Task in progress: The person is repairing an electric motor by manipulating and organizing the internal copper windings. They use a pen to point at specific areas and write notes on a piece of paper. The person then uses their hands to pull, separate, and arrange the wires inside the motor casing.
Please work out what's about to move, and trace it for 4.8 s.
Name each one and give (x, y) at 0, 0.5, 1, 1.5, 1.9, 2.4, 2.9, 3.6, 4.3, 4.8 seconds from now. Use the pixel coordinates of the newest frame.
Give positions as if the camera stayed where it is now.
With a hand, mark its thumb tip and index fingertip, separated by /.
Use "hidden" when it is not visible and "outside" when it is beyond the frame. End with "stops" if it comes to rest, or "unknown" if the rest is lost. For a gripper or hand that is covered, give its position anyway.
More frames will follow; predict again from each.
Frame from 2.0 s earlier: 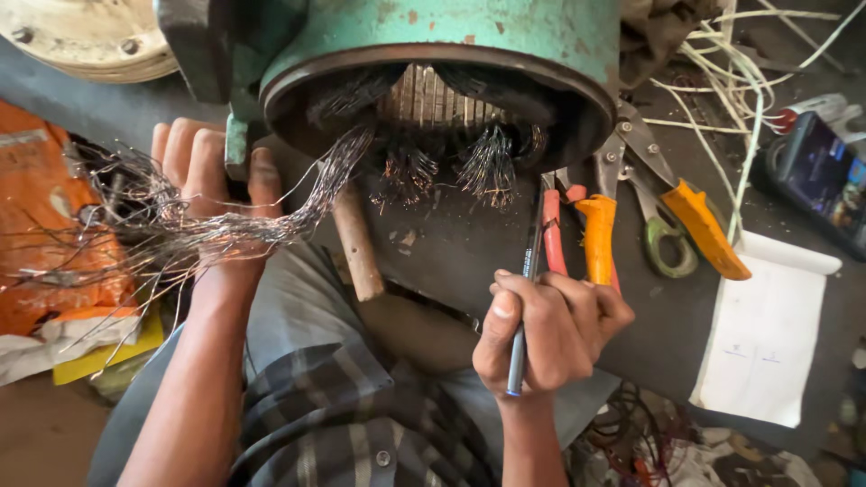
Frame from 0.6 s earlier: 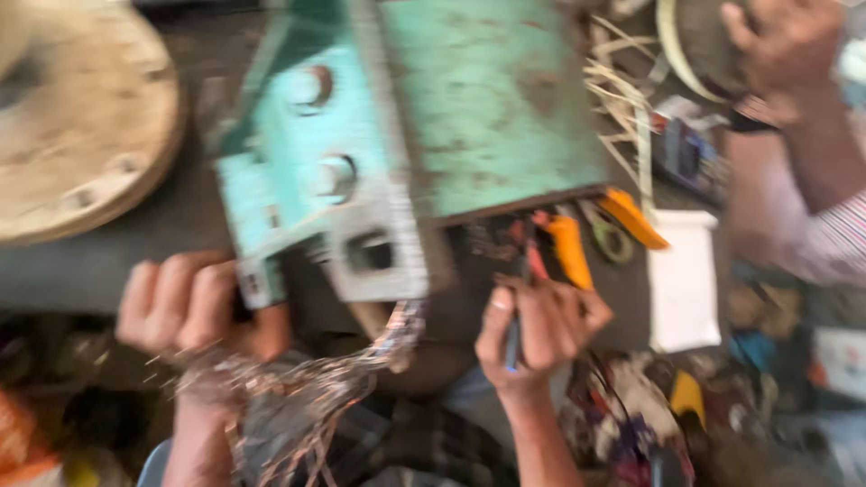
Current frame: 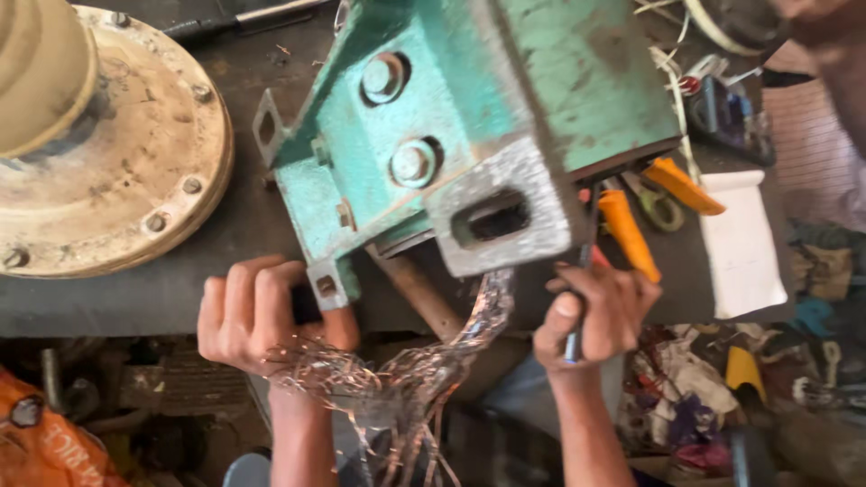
dark pen with blue end: (583, 277) (589, 267) (585, 272) (593, 281) (586, 291) (558, 325) (548, 310) (549, 296) (543, 299) (547, 291)
left hand: (319, 257)/(298, 271) (328, 261)/(306, 266) (322, 260)/(305, 268) (318, 262)/(298, 268) (320, 264)/(294, 272) (334, 277)/(306, 267) (335, 281)/(302, 258) stops
right hand: (565, 293)/(561, 266) (568, 281)/(568, 267) (562, 278)/(561, 268) (562, 288)/(572, 278) (567, 305)/(566, 288) (544, 337)/(581, 322) (533, 286)/(560, 280) (530, 278)/(554, 269) stops

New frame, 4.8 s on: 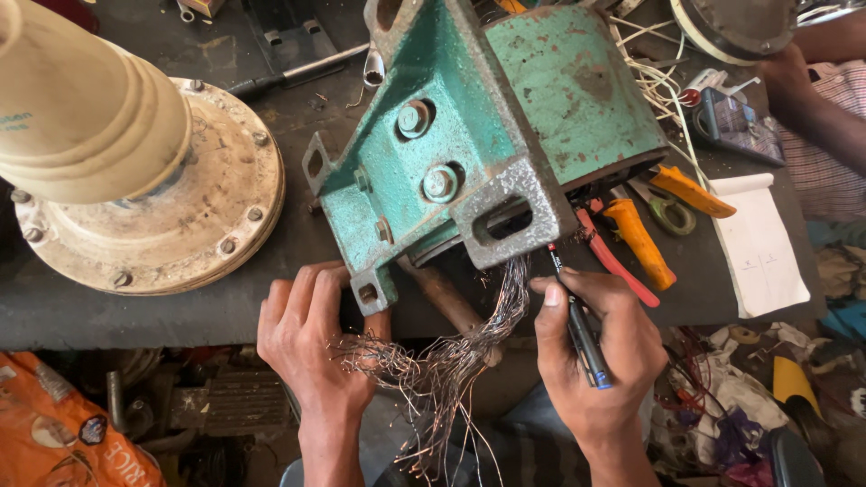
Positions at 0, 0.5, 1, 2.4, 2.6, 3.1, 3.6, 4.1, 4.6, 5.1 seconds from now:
dark pen with blue end: (571, 300) (560, 300) (552, 301) (565, 291) (579, 288) (585, 291) (581, 290) (573, 295) (571, 291) (561, 297)
right hand: (553, 287)/(573, 277) (542, 291)/(560, 282) (531, 290)/(551, 280) (548, 282)/(564, 277) (560, 274)/(578, 267) (566, 270)/(587, 272) (562, 277)/(579, 272) (555, 279)/(573, 272) (553, 277)/(571, 270) (543, 284)/(561, 280)

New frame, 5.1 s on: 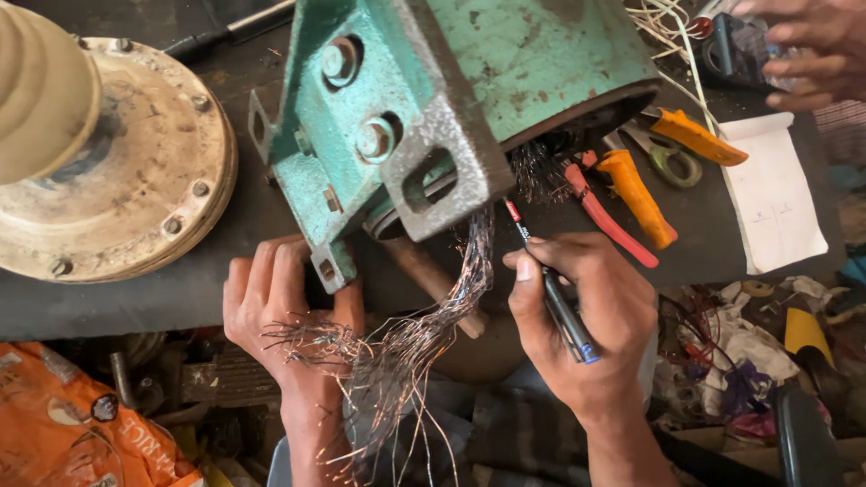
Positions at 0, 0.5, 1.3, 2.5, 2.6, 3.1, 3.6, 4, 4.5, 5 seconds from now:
dark pen with blue end: (541, 271) (534, 267) (543, 276) (572, 273) (552, 266) (558, 298) (712, 319) (690, 383) (643, 367) (724, 338)
left hand: (345, 267)/(318, 252) (341, 269)/(319, 249) (342, 248)/(314, 257) (339, 258)/(310, 252) (339, 254)/(312, 253) (332, 251)/(310, 254) (164, 356)/(131, 374) (385, 419)/(384, 376) (618, 399)/(576, 324) outside
right hand: (522, 256)/(542, 252) (517, 257)/(536, 250) (522, 270)/(541, 260) (557, 276)/(573, 256) (544, 275)/(558, 253) (546, 312)/(564, 294) (698, 329)/(689, 306) (673, 388)/(607, 343) (633, 417)/(562, 343) (816, 418)/(723, 327)

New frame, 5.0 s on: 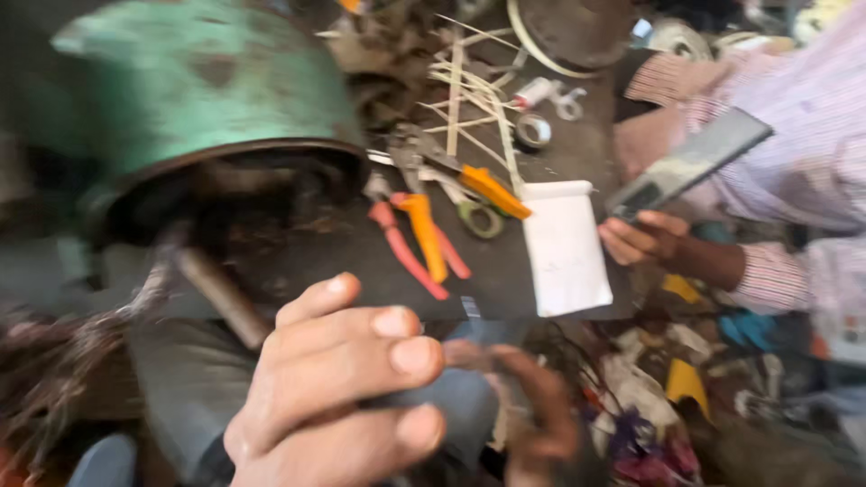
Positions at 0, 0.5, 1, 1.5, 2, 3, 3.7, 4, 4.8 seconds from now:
dark pen with blue end: (490, 363) (609, 351) (617, 365) (627, 365) (629, 364) (631, 364) (639, 374) stops
left hand: (431, 422)/(415, 362) (551, 338)/(549, 287) (552, 321)/(549, 290) (548, 317)/(553, 279) (551, 333)/(562, 310) (548, 338)/(565, 303) (549, 335)/(568, 300) (549, 334)/(573, 299) (555, 331)/(575, 298)
right hand: (539, 438)/(501, 354) (578, 325)/(607, 313) (590, 316)/(606, 304) (574, 313)/(588, 301) (574, 309)/(591, 303) (574, 301)/(594, 301) (576, 310)/(602, 310) (578, 308)/(603, 308) (584, 307)/(609, 309)

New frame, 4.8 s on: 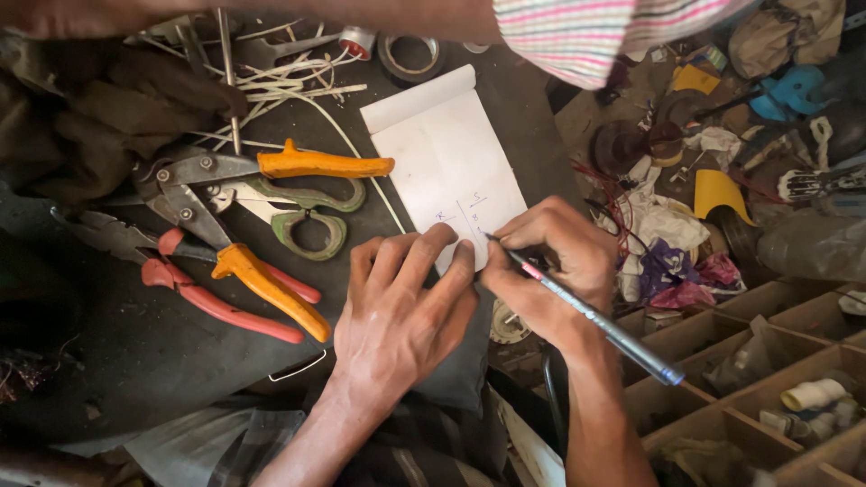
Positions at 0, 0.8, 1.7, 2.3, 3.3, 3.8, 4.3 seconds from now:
dark pen with blue end: (579, 306) (591, 299) (602, 293) (600, 296) outside outside outside
left hand: (463, 291)/(468, 247) (463, 285)/(470, 246) (464, 284)/(471, 245) (464, 281)/(471, 245) (471, 426)/(514, 333) outside/(274, 388) outside
right hand: (491, 245)/(515, 243) (501, 233)/(526, 226) (506, 233)/(531, 226) (502, 242)/(525, 240) (668, 421)/(596, 407) (440, 427)/(422, 395) (280, 385)/(308, 347)

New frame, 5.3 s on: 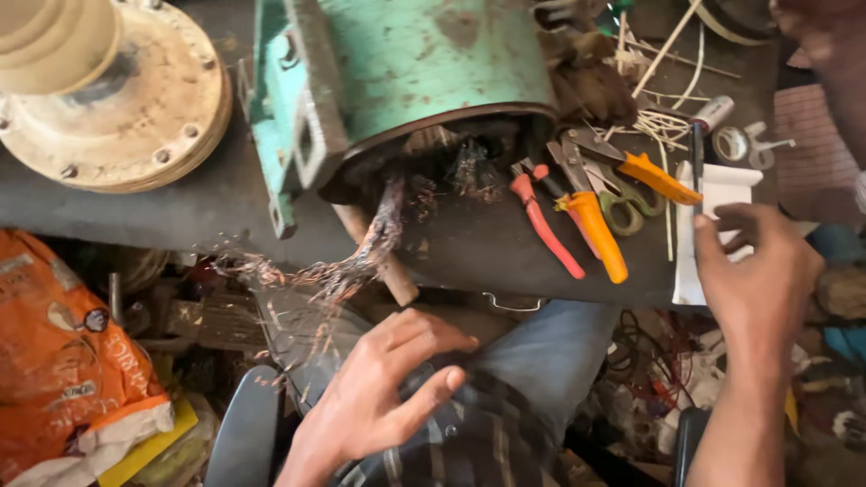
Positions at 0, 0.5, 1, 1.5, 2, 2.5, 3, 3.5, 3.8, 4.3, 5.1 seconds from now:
dark pen with blue end: (698, 187) (676, 199) stops
loose bundle of copper winding wires: (332, 277) (332, 277) (328, 302) (327, 289) (330, 289) (327, 289) (325, 290) (323, 290) (321, 290) (320, 288) (314, 297)
left hand: (458, 376)/(464, 343) (412, 305)/(403, 289) (454, 302)/(397, 234) (428, 270)/(388, 208) (409, 244)/(403, 237) (388, 245)/(386, 216) (406, 242)/(387, 201) (394, 227)/(400, 204) (388, 229)/(399, 209) (390, 227)/(398, 204) (394, 235)/(396, 216)
right hand: (702, 224)/(719, 220) (486, 252)/(501, 227) (485, 246)/(491, 229) (492, 259)/(495, 243) (434, 208)/(406, 192) (441, 199)/(414, 194) (429, 202)/(404, 193) (406, 198)/(413, 179) (406, 203)/(410, 179) (423, 208)/(410, 184) (428, 224)/(412, 192)

